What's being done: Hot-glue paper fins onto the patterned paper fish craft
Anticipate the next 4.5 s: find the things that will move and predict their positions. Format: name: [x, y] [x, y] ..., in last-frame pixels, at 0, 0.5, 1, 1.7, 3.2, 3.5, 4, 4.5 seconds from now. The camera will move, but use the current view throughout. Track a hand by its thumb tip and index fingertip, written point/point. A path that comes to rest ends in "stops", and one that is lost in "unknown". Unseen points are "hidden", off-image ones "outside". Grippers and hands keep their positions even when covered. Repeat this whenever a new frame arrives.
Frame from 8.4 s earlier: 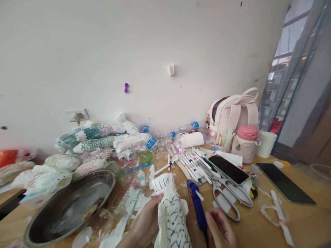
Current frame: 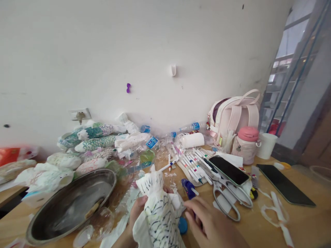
patterned paper fish: [160, 214] [163, 211] [168, 212] [168, 215] [170, 217] stops
small white paper fin: [178, 204] [182, 205] [185, 212] [190, 222] stops
left hand: [152, 196]/[159, 191] [155, 190]/[162, 190] [159, 186]/[168, 185] [160, 188]/[172, 194] [163, 189]/[174, 193] [163, 189]/[171, 189] stops
right hand: [190, 212]/[183, 212] [190, 212]/[180, 202] unknown

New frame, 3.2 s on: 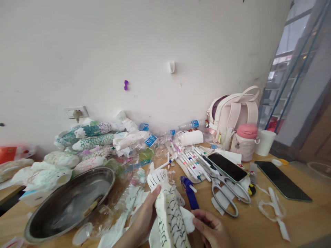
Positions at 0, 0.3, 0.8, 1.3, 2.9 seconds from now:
left hand: [161, 186]/[173, 191] [162, 186]/[169, 186] [163, 186]/[169, 186] [161, 188]/[168, 188] [160, 187]/[165, 184]

